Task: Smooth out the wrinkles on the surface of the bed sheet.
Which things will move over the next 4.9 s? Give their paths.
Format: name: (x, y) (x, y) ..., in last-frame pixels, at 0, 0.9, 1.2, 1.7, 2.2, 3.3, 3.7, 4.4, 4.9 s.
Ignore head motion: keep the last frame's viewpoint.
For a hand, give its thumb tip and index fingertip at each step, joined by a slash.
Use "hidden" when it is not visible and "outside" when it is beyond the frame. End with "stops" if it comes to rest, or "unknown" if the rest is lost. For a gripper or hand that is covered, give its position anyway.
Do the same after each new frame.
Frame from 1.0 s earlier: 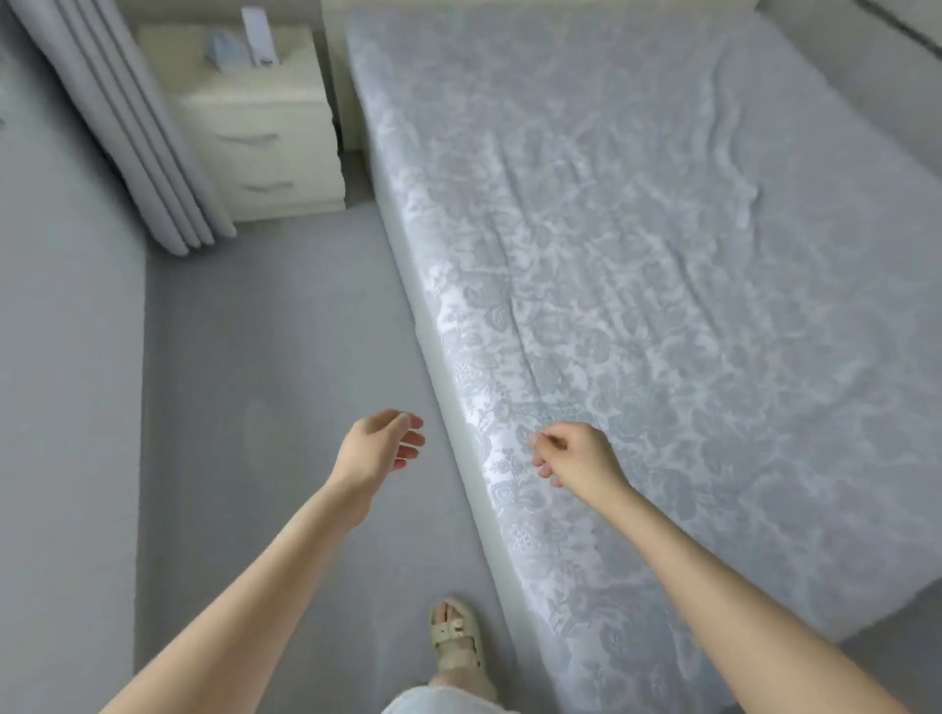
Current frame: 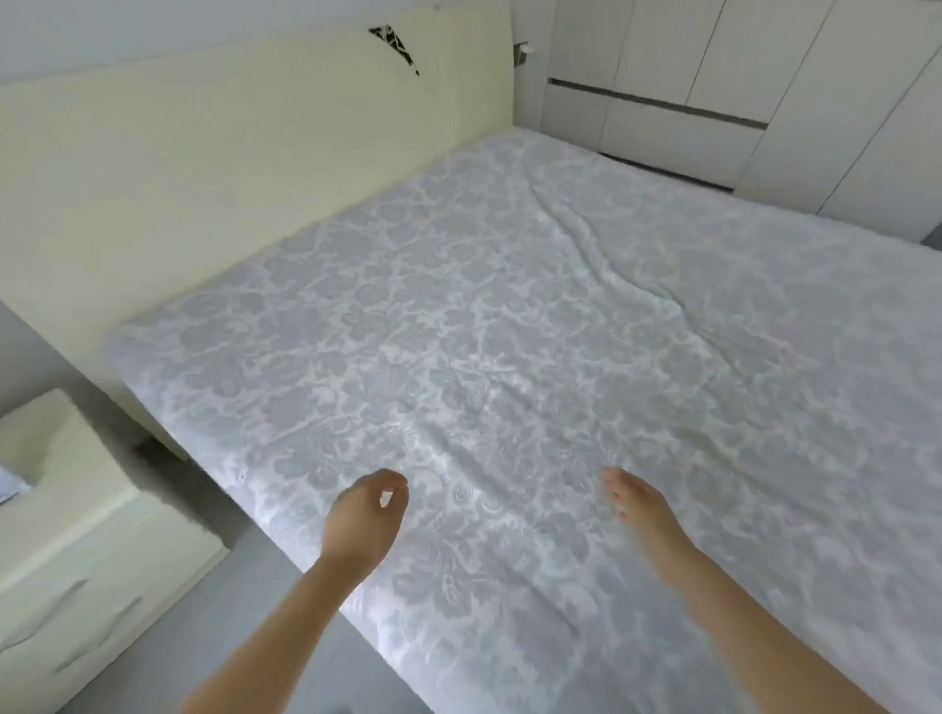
grey floral bed sheet: (603, 368) (473, 327) (429, 299) (453, 297) (437, 286) (386, 300) (376, 303) (414, 363) (528, 404)
left hand: (399, 481)/(408, 477) (371, 352)/(373, 342) (337, 327)/(329, 334) (362, 278)/(363, 273) (356, 279)/(358, 272) (310, 261)/(308, 251) (340, 324)/(348, 318) (348, 400)/(362, 390) (478, 379)/(483, 368)
right hand: (604, 468)/(600, 472) (430, 376)/(455, 367) (388, 337)/(404, 334) (468, 316)/(489, 313) (473, 280)/(495, 281) (408, 263)/(418, 253) (312, 392)/(315, 379) (394, 488)/(427, 499) (482, 389)/(496, 377)

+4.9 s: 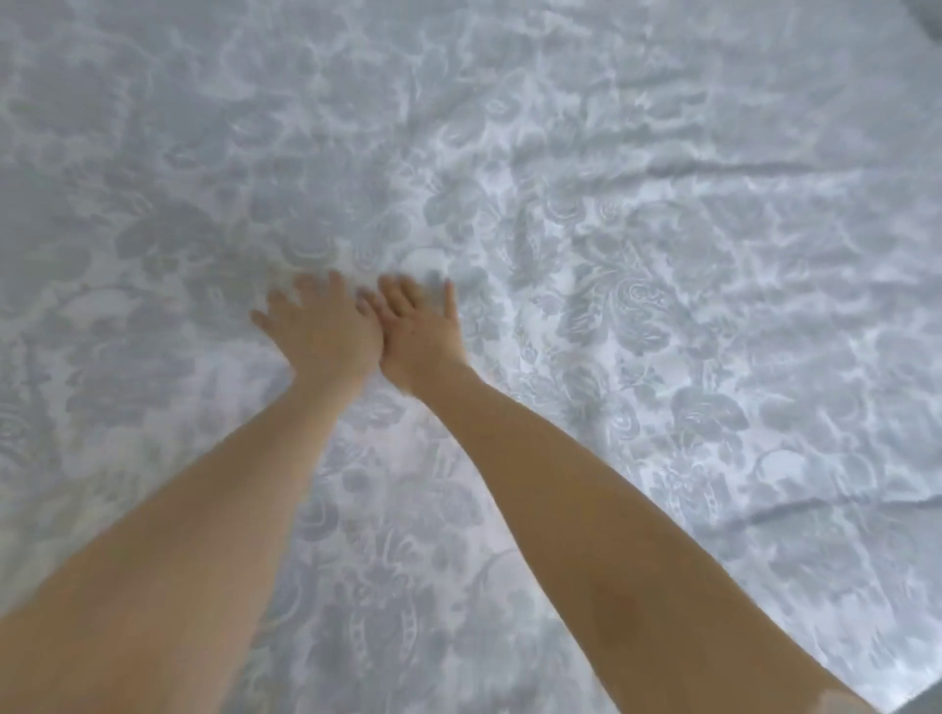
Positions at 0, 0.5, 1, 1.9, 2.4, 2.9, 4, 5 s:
grey floral bed sheet: (471, 280) (612, 238) (751, 254) (664, 447) (847, 226) outside (909, 224) outside
left hand: (359, 309)/(336, 281) (548, 288)/(534, 293) (820, 489)/(812, 461) outside/(396, 656) (579, 643)/(531, 587) (902, 425)/(852, 396) (941, 239)/(887, 220) outside
right hand: (388, 320)/(381, 278) (650, 273)/(670, 238) outside (621, 685)/(583, 603) (846, 557)/(789, 489) outside outside/(941, 234) outside

